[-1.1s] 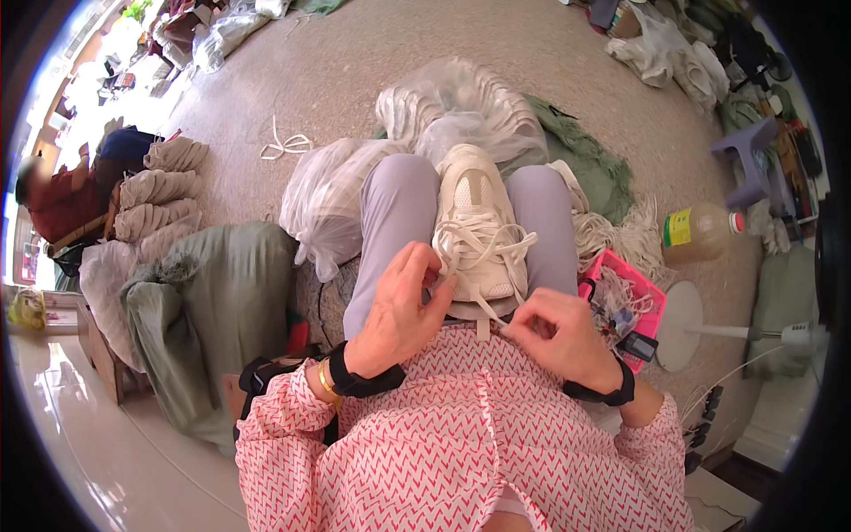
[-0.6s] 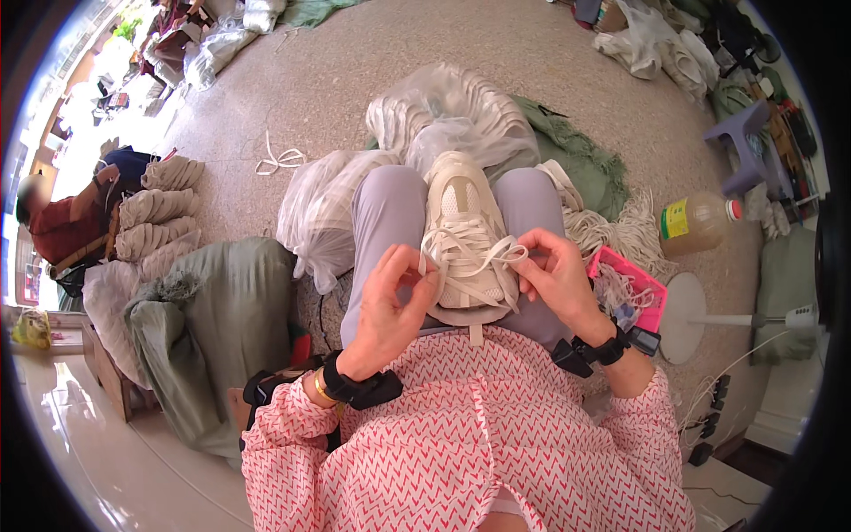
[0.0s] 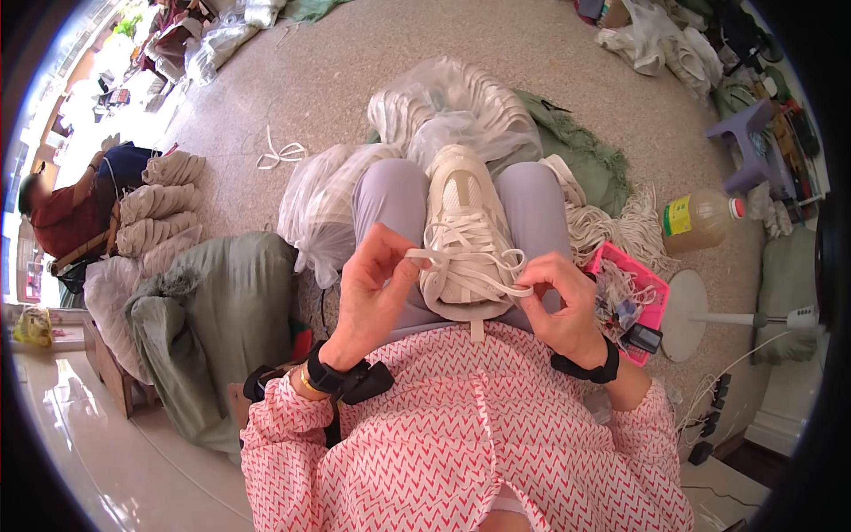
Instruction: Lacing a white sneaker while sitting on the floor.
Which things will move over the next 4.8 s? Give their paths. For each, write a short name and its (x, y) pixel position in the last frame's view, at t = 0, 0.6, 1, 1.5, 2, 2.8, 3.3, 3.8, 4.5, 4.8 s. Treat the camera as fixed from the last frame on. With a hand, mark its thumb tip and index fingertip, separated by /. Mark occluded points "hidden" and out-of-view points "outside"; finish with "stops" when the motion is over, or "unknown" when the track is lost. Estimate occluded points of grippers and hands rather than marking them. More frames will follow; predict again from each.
white laced sneaker upper: (467, 233) (468, 232) (467, 233) (468, 232) (468, 233) (466, 226) (422, 230) (414, 229) (381, 191) (416, 213)
white unlaced sneaker upper: hidden hidden hidden hidden hidden hidden (488, 235) (479, 224) (497, 271) (620, 176)
white shoelace: (469, 255) (472, 255) (470, 254) (470, 250) (471, 255) (457, 229) (388, 223) (372, 215) (328, 146) (397, 195)
left hand: (418, 260)/(417, 255) (427, 262)/(414, 278) (428, 265)/(411, 275) (420, 270)/(407, 265) (426, 290)/(408, 269) (454, 327)/(439, 299) (405, 299)/(382, 279) (404, 301)/(379, 281) (384, 244)/(350, 229) (408, 270)/(371, 256)
right hand: (520, 288)/(522, 282) (514, 272)/(521, 268) (531, 270)/(531, 259) (535, 254)/(537, 236) (506, 290)/(519, 257) (505, 265)/(518, 255) (518, 270)/(522, 259) (495, 297)/(487, 280) (568, 294)/(567, 268) (678, 227)/(673, 210)

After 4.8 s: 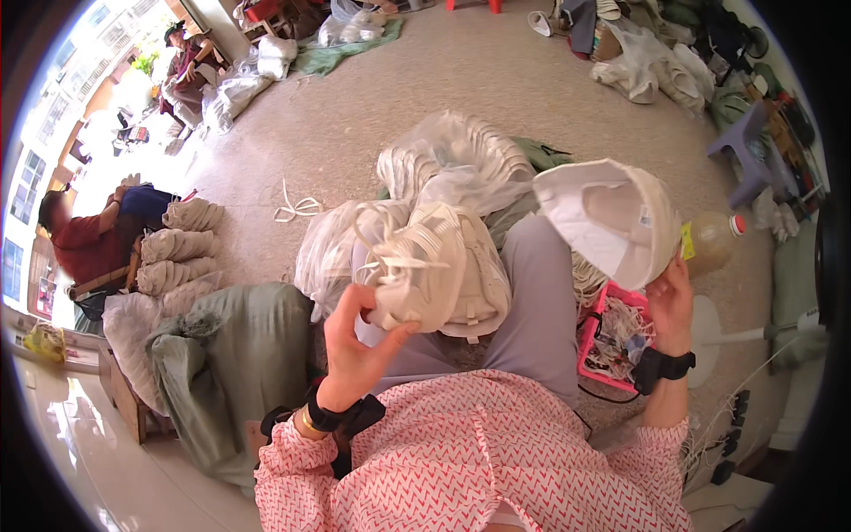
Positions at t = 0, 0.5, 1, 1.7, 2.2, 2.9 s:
white laced sneaker upper: (416, 273) (461, 274) (469, 271) hidden hidden hidden
white unlaced sneaker upper: (609, 219) (612, 231) (597, 227) (480, 280) (470, 278) (470, 274)
white shoelace: (399, 257) (446, 277) (467, 271) hidden hidden hidden
left hand: (410, 323)/(377, 311) (456, 352)/(454, 345) (462, 341)/(483, 332) (457, 344)/(444, 323) (446, 317)/(435, 296) (457, 321)/(442, 300)
right hand: (668, 260)/(663, 244) (650, 275)/(651, 262) (629, 275)/(633, 260) (527, 354)/(535, 336) (497, 353)/(495, 345) (511, 330)/(519, 313)

